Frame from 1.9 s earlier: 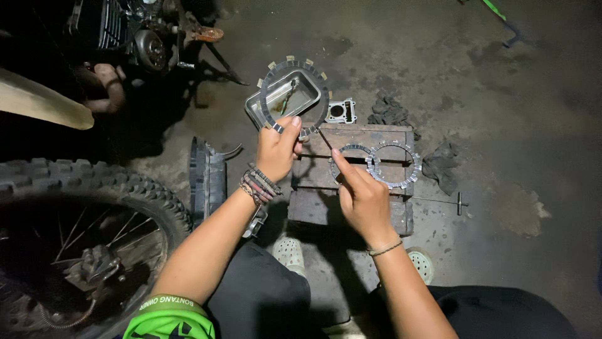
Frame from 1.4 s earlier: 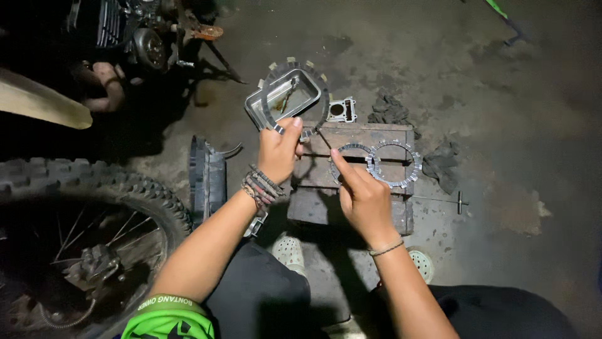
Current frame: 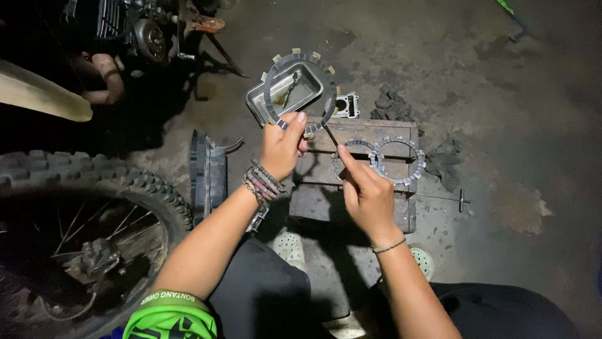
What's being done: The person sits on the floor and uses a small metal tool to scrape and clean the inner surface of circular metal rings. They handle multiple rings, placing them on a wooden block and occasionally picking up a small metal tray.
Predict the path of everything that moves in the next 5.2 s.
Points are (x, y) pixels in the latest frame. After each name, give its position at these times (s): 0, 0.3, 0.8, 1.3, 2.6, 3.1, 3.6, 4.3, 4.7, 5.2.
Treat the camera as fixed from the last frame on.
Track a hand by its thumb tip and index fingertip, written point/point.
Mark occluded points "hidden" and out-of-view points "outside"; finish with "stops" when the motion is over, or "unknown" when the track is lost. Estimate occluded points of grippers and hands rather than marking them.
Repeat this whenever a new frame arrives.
dark toothed clutch plate ring: (300, 91) (299, 92) (310, 97) (292, 89) (306, 98) (306, 97) (306, 95) (311, 100) (330, 116) (293, 91)
thin orange metal scraping blade: (334, 139) (333, 141) (335, 138) (336, 140) (333, 140) (349, 133) (336, 138) (336, 136) (343, 133) (335, 138)
left hand: (302, 113)/(306, 138) (303, 114)/(307, 138) (312, 119)/(314, 144) (294, 111)/(300, 131) (307, 119)/(310, 144) (307, 121)/(312, 142) (308, 118)/(316, 139) (314, 120)/(316, 144) (331, 139)/(331, 157) (296, 111)/(302, 127)
right hand: (355, 177)/(338, 150) (353, 179)/(337, 151) (357, 178)/(339, 149) (356, 179)/(340, 151) (354, 178)/(336, 150) (359, 171)/(352, 139) (351, 177)/(341, 145) (352, 177)/(340, 147) (356, 172)/(345, 139) (356, 179)/(340, 148)

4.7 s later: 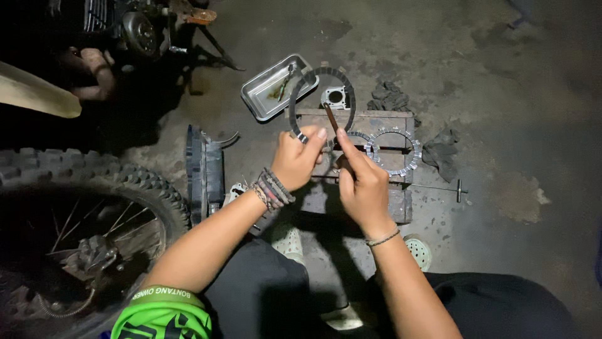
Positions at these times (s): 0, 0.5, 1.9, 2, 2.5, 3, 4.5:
dark toothed clutch plate ring: (322, 107) (284, 82) (298, 89) (296, 88) (292, 84) (301, 92) (300, 91)
left hand: (324, 130)/(324, 149) (288, 103)/(295, 120) (300, 109)/(308, 130) (298, 108)/(306, 129) (295, 107)/(304, 126) (306, 114)/(310, 132) (304, 113)/(307, 135)
right hand: (349, 163)/(337, 130) (350, 171)/(333, 140) (355, 166)/(341, 133) (351, 165)/(337, 134) (348, 170)/(331, 142) stops

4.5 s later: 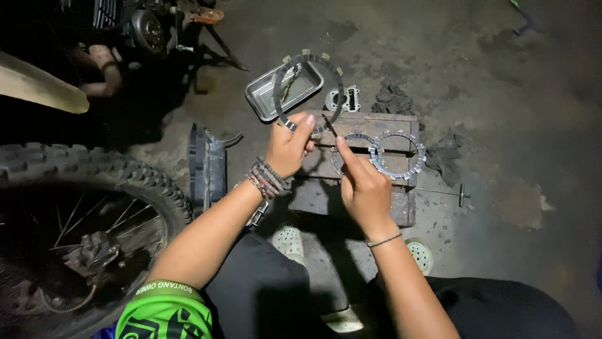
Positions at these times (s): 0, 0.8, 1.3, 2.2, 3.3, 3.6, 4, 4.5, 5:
dark toothed clutch plate ring: (308, 92) (321, 102) (306, 87) (301, 87) (290, 81) (314, 99) (305, 89) (315, 94) (320, 97)
thin orange metal scraping blade: (334, 132) (338, 128) (354, 130) (333, 132) (338, 130) (331, 130) (358, 119) (387, 120) (393, 119)
left hand: (311, 114)/(313, 137) (323, 123)/(322, 147) (307, 111)/(314, 134) (304, 111)/(311, 132) (295, 106)/(301, 125) (316, 123)/(304, 140) (307, 111)/(309, 135) (317, 115)/(326, 133) (324, 123)/(330, 137)
right hand: (353, 169)/(338, 142) (354, 170)/(341, 140) (362, 168)/(359, 136) (351, 169)/(338, 139) (358, 169)/(344, 135) (355, 170)/(337, 140) (367, 160)/(364, 126) (374, 154)/(396, 119) (376, 151)/(402, 118)

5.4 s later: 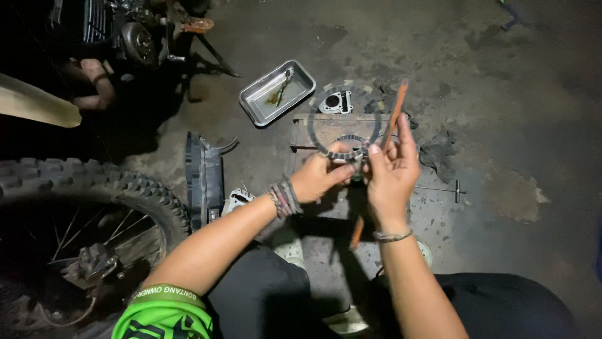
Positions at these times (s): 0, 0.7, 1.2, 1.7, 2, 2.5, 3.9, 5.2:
dark toothed clutch plate ring: (345, 122) (328, 182) (315, 174) (319, 179) (320, 178) (328, 183) stops
thin orange metal scraping blade: (394, 115) (344, 134) (337, 146) (331, 164) (331, 164) (330, 164) (329, 165) (334, 163)
left hand: (356, 170)/(354, 158) (336, 169)/(328, 157) (309, 151)/(301, 161) (312, 160)/(303, 166) (313, 160)/(307, 157) (317, 162)/(312, 163) stops
right hand: (374, 148)/(404, 119) (354, 168)/(347, 133) (346, 181)/(339, 149) (342, 192)/(336, 167) (340, 192)/(335, 167) (337, 196)/(334, 167) (335, 198)/(331, 168) (340, 197)/(339, 166)

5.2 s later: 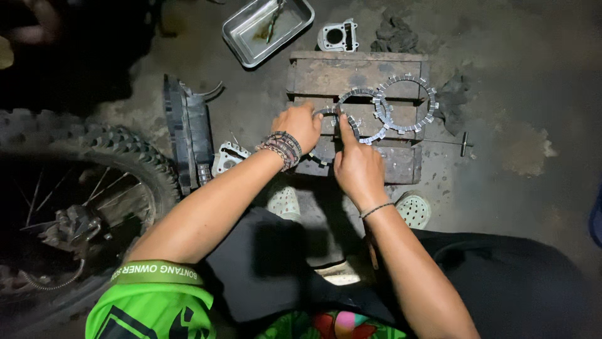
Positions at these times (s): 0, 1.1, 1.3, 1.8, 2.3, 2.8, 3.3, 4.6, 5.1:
thin orange metal scraping blade: (339, 114) (331, 118) (331, 119) (331, 123) stops
right hand: (344, 155)/(344, 118) (339, 158)/(335, 121) (338, 159)/(334, 124) (339, 162)/(336, 128) (342, 163)/(337, 128) (341, 166)/(342, 131) (337, 165)/(336, 128) stops

